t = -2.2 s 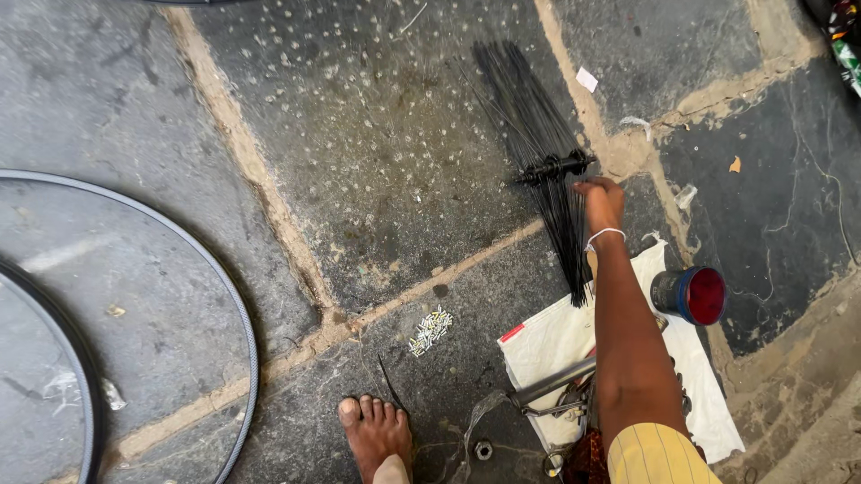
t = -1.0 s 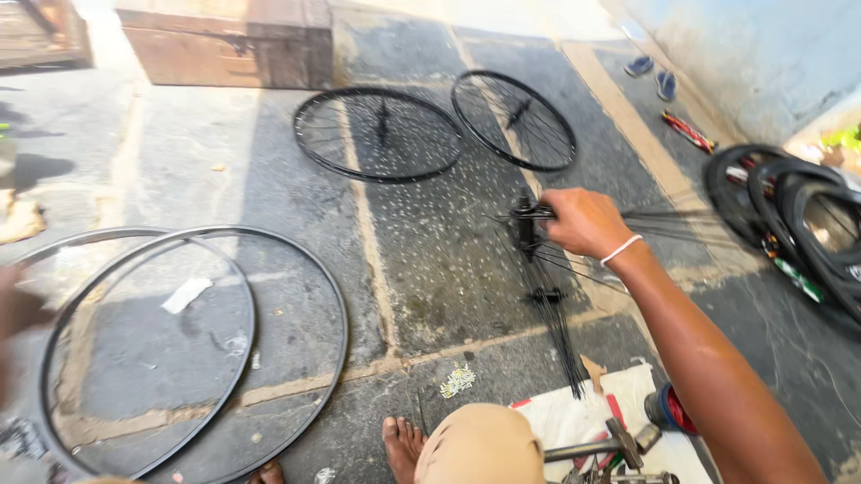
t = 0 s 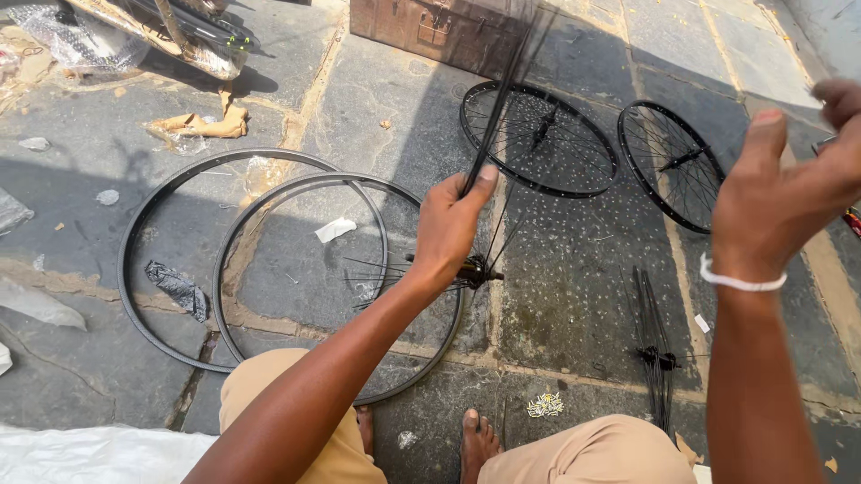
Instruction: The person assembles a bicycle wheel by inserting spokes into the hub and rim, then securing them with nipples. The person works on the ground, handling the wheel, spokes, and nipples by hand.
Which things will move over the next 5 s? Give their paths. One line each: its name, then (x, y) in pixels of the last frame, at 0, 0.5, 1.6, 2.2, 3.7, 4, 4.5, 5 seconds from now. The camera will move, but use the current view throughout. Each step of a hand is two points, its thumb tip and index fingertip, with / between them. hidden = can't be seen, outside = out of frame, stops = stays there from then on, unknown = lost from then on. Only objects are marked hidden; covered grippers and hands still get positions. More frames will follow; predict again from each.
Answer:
black hub with spokes: (464, 270) (458, 254) (435, 246) (466, 275) (484, 298) (479, 305) (506, 307) (586, 292)
black bicycle rim: (339, 289) (339, 289) (339, 289) (339, 289) (339, 289) (339, 289) (339, 289) (318, 271)
left hand: (489, 175)/(475, 213) (456, 145)/(452, 189) (449, 135)/(429, 189) (487, 163)/(462, 217) (514, 177)/(484, 223) (519, 190)/(494, 226) (457, 158)/(407, 136) (211, 325)/(176, 317)
right hand: (748, 127)/(783, 104) (520, 254)/(513, 245) (518, 326)/(505, 272) (510, 274)/(499, 256) (535, 242)/(493, 271) (551, 235)/(520, 278) (619, 225)/(577, 267) (723, 235)/(663, 271)

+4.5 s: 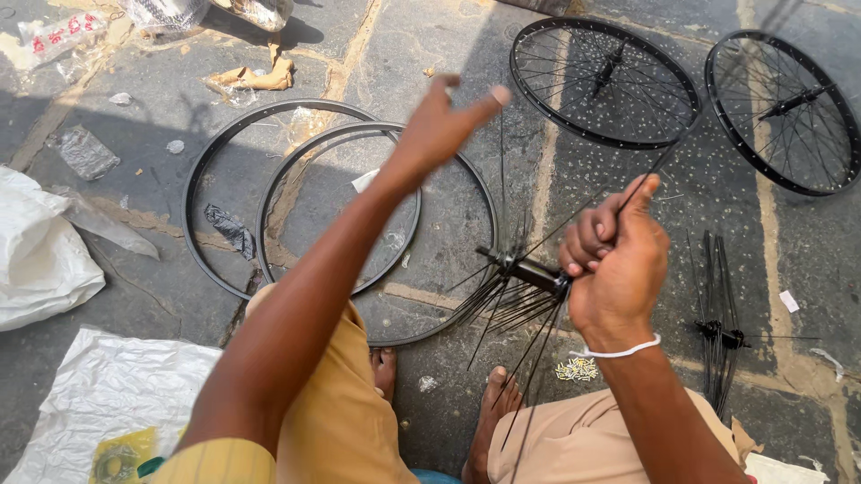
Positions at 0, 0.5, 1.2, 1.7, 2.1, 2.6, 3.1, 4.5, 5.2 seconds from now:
black hub with spokes: (530, 273) (629, 261) (608, 267) (605, 274) (614, 275) (613, 273) (611, 269) (551, 291) (501, 313)
black bicycle rim: (377, 234) (379, 233) (403, 150) (473, 160) (459, 156) (475, 186) (457, 72) (457, 201) (445, 221)
left hand: (492, 110)/(446, 90) (283, 276)/(256, 267) (348, 39)/(345, 47) (481, 175)/(491, 203) (463, 179)/(468, 209) (521, 314)/(499, 341) (442, 167)/(474, 193) (519, 179)/(481, 122) (522, 199)/(497, 168)
right hand: (669, 180)/(613, 230) (825, 194)/(733, 240) (784, 192)/(701, 224) (752, 203)/(683, 235) (767, 203)/(693, 237) (771, 200)/(694, 233) (758, 197)/(690, 230) (624, 207)/(592, 249) (525, 232)/(521, 277)

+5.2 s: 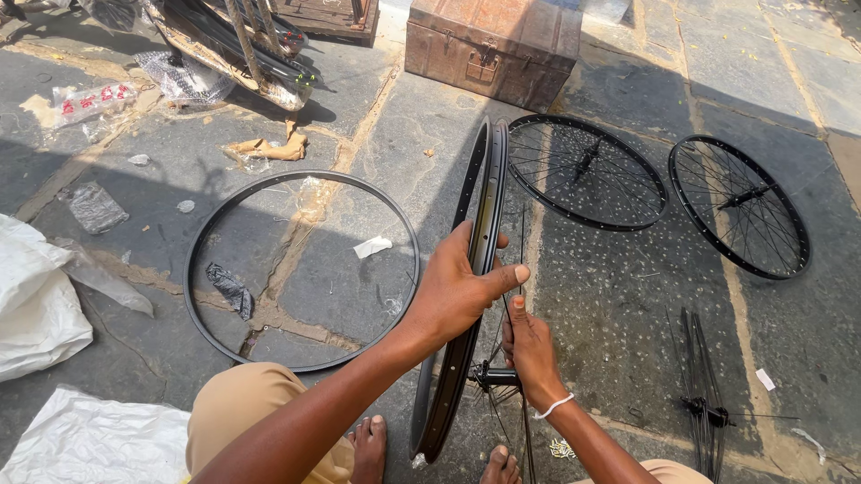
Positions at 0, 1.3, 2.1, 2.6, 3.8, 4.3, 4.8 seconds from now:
black hub with spokes: (498, 376) (502, 366) (502, 320) (518, 313) (496, 331) (459, 342) (428, 352)
black bicycle rim: (460, 289) (474, 302) (479, 277) (487, 272) (484, 301) (473, 335) (470, 341)
small silver spoke nipple: hidden hidden hidden hidden hidden (613, 276) (577, 217)
left hand: (526, 271)/(502, 243) (525, 291)/(512, 295) (473, 274)/(445, 319) (481, 269)/(447, 313) (503, 290)/(511, 261) (544, 324)/(534, 323) (552, 345)/(553, 310)
right hand: (520, 299)/(516, 341) (517, 300)/(510, 337) (589, 441)/(595, 439) (534, 437)/(537, 419) (548, 436)/(554, 438) (624, 276)/(615, 275) (581, 211)/(576, 195)

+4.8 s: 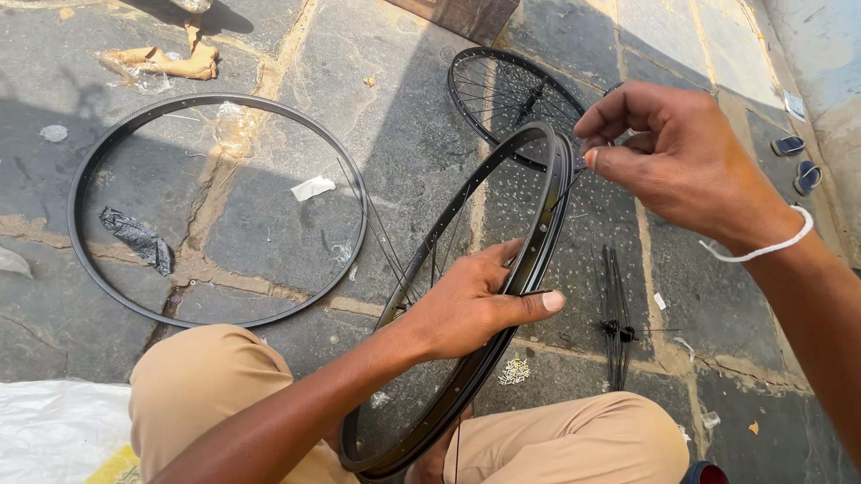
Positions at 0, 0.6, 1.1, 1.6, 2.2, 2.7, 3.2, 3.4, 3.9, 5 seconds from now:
black hub with spokes: (406, 312) (410, 317) (408, 314) (413, 314) (390, 312) (395, 308) (418, 293) (412, 298) (409, 297) (391, 293)
black bicycle rim: (455, 298) (453, 303) (453, 304) (460, 302) (436, 300) (430, 297) (440, 286) (438, 288) (436, 288) (429, 291)
small silver spoke nipple: (584, 167) (574, 175) (576, 177) (578, 178) (544, 147) (536, 130) (547, 103) (541, 109) (543, 108) (536, 112)
small silver spoke nipple: hidden hidden hidden hidden hidden hidden hidden (584, 263) (590, 212) (533, 209)
left hand: (557, 304)/(536, 264) (557, 302)/(519, 327) (559, 306)/(519, 328) (559, 308)/(532, 320) (534, 280)/(498, 314) (538, 256)/(500, 292) (549, 228)/(529, 254) (546, 224)/(522, 254) (549, 227)/(519, 263) (547, 230)/(520, 264)
right hand: (591, 161)/(584, 142) (581, 174)/(577, 163) (561, 170)/(586, 180) (564, 156)/(609, 181) (536, 359)/(562, 365) (613, 314)/(597, 319) (565, 305)/(546, 291) (601, 261)/(580, 250) (610, 206)/(594, 198) (558, 218)/(538, 202)

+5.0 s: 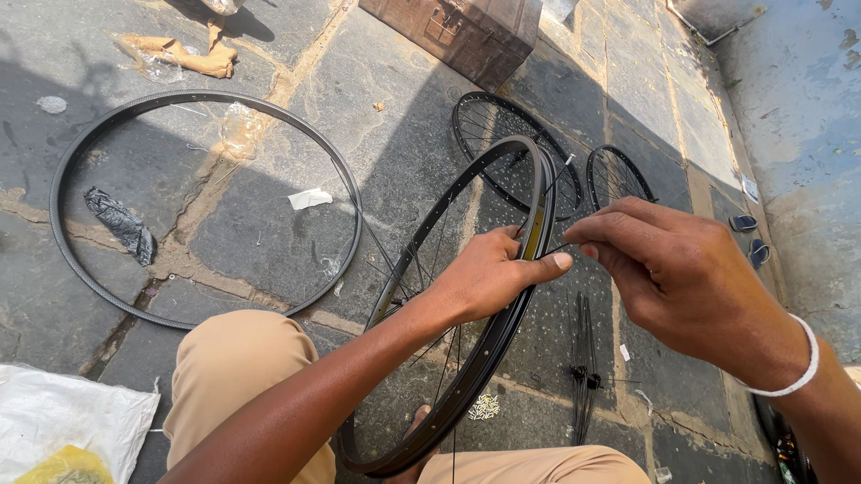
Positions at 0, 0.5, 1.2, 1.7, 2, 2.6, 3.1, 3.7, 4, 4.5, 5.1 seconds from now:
black hub with spokes: (408, 304) (407, 303) (408, 300) (413, 300) (417, 303) (431, 310) (447, 313) (460, 313) (467, 313) (478, 322) (481, 317)
black bicycle rim: (445, 307) (445, 307) (449, 304) (451, 304) (451, 301) (456, 300) (472, 297) (490, 292) (472, 301) (468, 305) (489, 275)
small silver spoke nipple: (569, 159) (568, 162) (568, 164) (569, 169) (578, 170) (579, 171) (590, 172) (593, 172) (580, 182) (568, 182) hidden
small silver spoke nipple: (570, 242) (572, 239) (560, 246) (549, 241) (577, 244) (566, 241) (559, 239) (549, 237) hidden hidden hidden
left hand: (567, 264)/(532, 292) (564, 265)/(528, 295) (566, 262)/(521, 293) (567, 268)/(521, 296) (568, 271)/(528, 298) (565, 272)/(533, 291) (566, 270)/(521, 295) (557, 268)/(523, 286) (546, 276)/(533, 282) (528, 276)/(515, 287) (525, 267)/(482, 288)
right hand: (592, 253)/(576, 236) (595, 248)/(578, 237) (568, 247)/(584, 244) (560, 240)/(600, 248) (581, 251)/(589, 238) (599, 266)/(591, 251) outside/(535, 450) (588, 307)/(624, 277) (590, 257)/(577, 240) (572, 253)/(572, 245) (623, 315)/(621, 322)

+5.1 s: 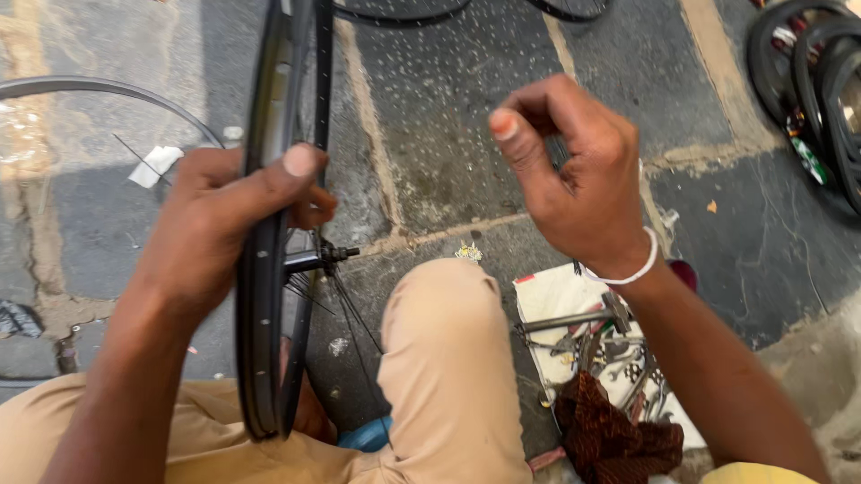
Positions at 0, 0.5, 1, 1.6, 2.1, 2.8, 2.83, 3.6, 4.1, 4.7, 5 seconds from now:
black hub with spokes: (304, 259) (301, 271) (327, 271) (299, 324) (296, 345) (320, 361) (321, 366) (317, 345) (315, 352) (313, 346) (308, 350)
black bicycle rim: (285, 202) (246, 238) (266, 204) (303, 259) (293, 261) (313, 258) (314, 258) (316, 264) (300, 279) stops
small silver spoke nipple: hidden hidden hidden (309, 26) (284, 36) (307, 55) (311, 55) (317, 58) (323, 64) (336, 65) (339, 69)
small silver spoke nipple: hidden hidden hidden (335, 129) (312, 126) (331, 166) (332, 164) hidden hidden hidden hidden
round metal spoke wrench: hidden (487, 363) (471, 333) (394, 182) (360, 181) (350, 198) (348, 199) (340, 188) (330, 189) (335, 182) (357, 166)
left hand: (309, 171)/(308, 212) (237, 201)/(244, 224) (247, 182)/(269, 213) (361, 184)/(367, 215) (350, 197)/(367, 203) (376, 239)/(372, 233) (380, 240)/(375, 234) (381, 232)/(381, 215) (380, 229)/(384, 221) (390, 229)/(375, 235) (389, 232)/(376, 236)
right hand: (506, 147)/(516, 151) (486, 373)/(497, 355) (496, 348)/(503, 341) (418, 194)/(388, 127) (392, 182)/(358, 131) (376, 193)/(334, 151) (375, 193)/(333, 151) (377, 193)/(337, 154) (356, 224)/(311, 145) (322, 229)/(336, 157) (313, 183)/(323, 119)

